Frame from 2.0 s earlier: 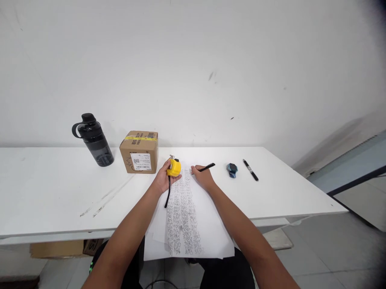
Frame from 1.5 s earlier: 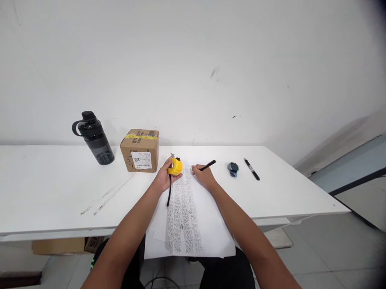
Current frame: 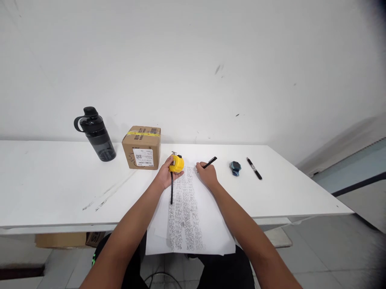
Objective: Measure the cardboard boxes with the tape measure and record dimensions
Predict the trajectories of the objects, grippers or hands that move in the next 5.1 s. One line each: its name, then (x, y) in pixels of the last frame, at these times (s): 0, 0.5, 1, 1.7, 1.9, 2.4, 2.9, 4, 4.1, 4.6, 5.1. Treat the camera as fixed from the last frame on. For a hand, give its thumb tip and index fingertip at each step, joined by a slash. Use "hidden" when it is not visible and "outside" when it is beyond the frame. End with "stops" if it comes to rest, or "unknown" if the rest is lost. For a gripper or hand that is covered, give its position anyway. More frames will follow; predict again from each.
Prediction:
yellow tape measure: (177, 164) (177, 164) (179, 163) (181, 165) (181, 165) (187, 159) (194, 157) (129, 149) (120, 157) (104, 156) (96, 155)
small cardboard box with yellow tape and label: (142, 148) (142, 148) (142, 148) (142, 148) (142, 148) (139, 151) (142, 163) (131, 183) (131, 185) (129, 189) (126, 190)
slim black pen: (208, 164) (211, 166) (195, 173) (195, 178) (195, 179) (194, 184) stops
left hand: (172, 156)/(176, 158) (173, 157)/(175, 157) (178, 161)/(175, 153) (180, 165)/(177, 153) (178, 160)/(175, 152) (168, 150)/(160, 136) (142, 168)/(144, 150) (117, 165)/(106, 151) (117, 166)/(105, 150) (115, 167)/(111, 156) (109, 166)/(109, 161)
right hand: (197, 164)/(199, 172) (196, 162)/(198, 171) (200, 165)/(193, 160) (181, 174)/(185, 160) (182, 172)/(185, 158) (188, 165)/(191, 155) (193, 160)/(198, 153) (134, 154)/(122, 139) (124, 157)/(109, 143) (95, 161)/(93, 145) (92, 162)/(86, 140)

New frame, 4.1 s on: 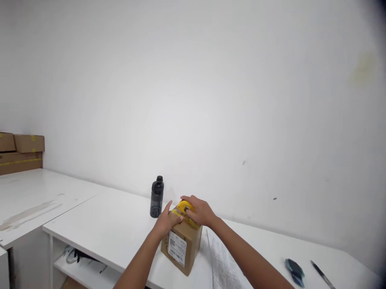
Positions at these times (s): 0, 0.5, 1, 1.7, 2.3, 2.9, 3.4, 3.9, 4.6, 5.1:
yellow tape measure: (186, 210) (174, 207) (171, 205) (210, 222) (201, 215) (180, 204) (185, 203) (182, 203) (170, 210) (201, 235)
small cardboard box with yellow tape and label: (182, 241) (181, 244) (179, 243) (186, 235) (186, 234) (186, 239) (190, 239) (179, 247) (177, 251) (178, 244)
left hand: (182, 217)/(171, 202) (179, 218)/(175, 208) (178, 215)/(175, 212) (179, 211)/(177, 209) (177, 212)/(174, 208) (175, 211)/(172, 206) (178, 207)/(171, 202) (167, 219)/(163, 219) (166, 223)/(167, 216) (167, 222)/(167, 215)
right hand: (188, 211)/(181, 199) (170, 209)/(170, 197) (168, 209)/(167, 193) (205, 228)/(205, 205) (195, 219)/(198, 198) (176, 205)/(181, 194) (182, 199)/(194, 192) (178, 199)/(189, 190) (167, 213)/(171, 195) (196, 236)/(199, 217)

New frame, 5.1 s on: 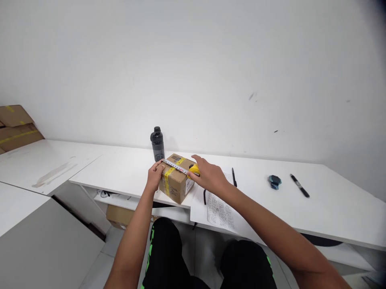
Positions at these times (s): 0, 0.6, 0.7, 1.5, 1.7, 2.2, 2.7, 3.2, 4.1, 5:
yellow tape measure: (195, 169) (165, 157) (165, 157) (157, 170) (156, 167) (154, 162) (180, 166) (191, 168) (160, 163) (221, 175)
small cardboard box with yellow tape and label: (177, 178) (177, 182) (177, 183) (157, 188) (162, 188) (171, 185) (171, 181) (170, 181) (172, 185) (168, 163)
left hand: (164, 165)/(164, 160) (163, 166)/(164, 160) (162, 167)/(163, 161) (138, 176)/(142, 177) (150, 178)/(147, 171) (156, 174)/(152, 166) (155, 174)/(153, 167) (155, 173)/(153, 166) (155, 174)/(153, 166) (204, 170)/(196, 162)
right hand: (190, 171)/(192, 156) (162, 158)/(165, 145) (161, 155)/(166, 142) (155, 163)/(162, 157) unknown

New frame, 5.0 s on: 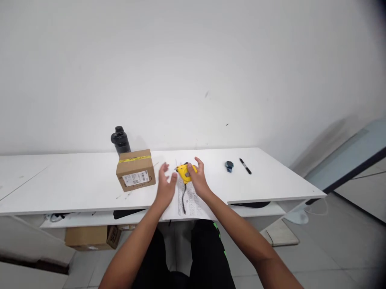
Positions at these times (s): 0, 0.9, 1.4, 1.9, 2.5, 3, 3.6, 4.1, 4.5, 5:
slim black pen: hidden (201, 162) (209, 162) stops
left hand: (170, 169)/(162, 162) (187, 161)/(183, 158) (186, 160)/(184, 156) (186, 160)/(185, 158) (186, 161)/(184, 159) (187, 161)/(186, 160) (190, 166)/(191, 164) (192, 169)/(191, 167) stops
right hand: (188, 165)/(193, 158) (199, 157)/(199, 158) (200, 157)/(199, 164) (198, 161)/(200, 167) (198, 162)/(199, 168) (198, 162)/(199, 168) (199, 162)/(201, 167) (200, 162)/(202, 168) (201, 162)/(203, 167) (201, 162)/(206, 167)

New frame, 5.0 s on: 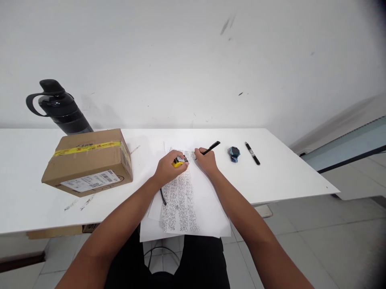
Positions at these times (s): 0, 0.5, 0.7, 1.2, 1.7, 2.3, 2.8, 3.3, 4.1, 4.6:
yellow tape measure: (180, 161) (180, 161) (181, 161) (181, 162) (181, 162) (180, 162) (180, 164) (178, 161) (36, 158) (33, 186)
small cardboard box with yellow tape and label: (90, 162) (90, 162) (90, 162) (90, 162) (90, 162) (90, 162) (90, 162) (90, 162) (95, 179) (110, 203)
slim black pen: (209, 149) (212, 151) (212, 152) (211, 152) (211, 152) (212, 153) (211, 152) (192, 160) (189, 165) (186, 170)
left hand: (186, 163)/(183, 160) (186, 163)/(184, 158) (186, 163)/(185, 157) (186, 162)/(184, 154) (187, 162)/(183, 154) (186, 161)/(182, 153) (185, 160)/(183, 146) (183, 161)/(176, 151) (29, 182)/(44, 175) (41, 207)/(60, 187)
right hand: (197, 150)/(203, 157) (197, 146)/(199, 156) (196, 145)/(197, 154) (196, 145)/(197, 154) (196, 145)/(197, 153) (199, 143)/(195, 150) (199, 144)/(195, 151) (197, 154)/(191, 149) (22, 173)/(36, 151) (22, 196)/(16, 177)

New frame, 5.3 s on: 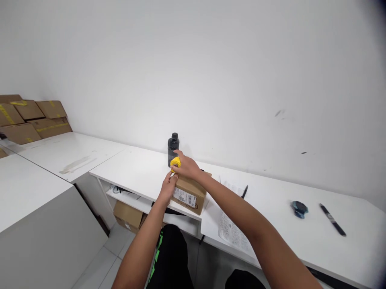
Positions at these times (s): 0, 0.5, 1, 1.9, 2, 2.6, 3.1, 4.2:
yellow tape measure: (176, 164) (191, 170) (220, 183) (189, 162) (192, 162) (190, 168) (185, 167) (187, 170)
left hand: (177, 174)/(176, 170) (175, 174)/(176, 170) (175, 172)/(177, 169) (177, 186)/(166, 179) (180, 190)/(168, 181) (184, 160)/(184, 169) (181, 163)/(181, 174) (181, 164)/(181, 176)
right hand: (173, 167)/(173, 154) (189, 175)/(189, 165) (216, 186)/(215, 175) (186, 162)/(194, 151) (188, 163)/(196, 152) (187, 167)/(188, 159) (182, 168)/(183, 161) (185, 171)/(185, 163)

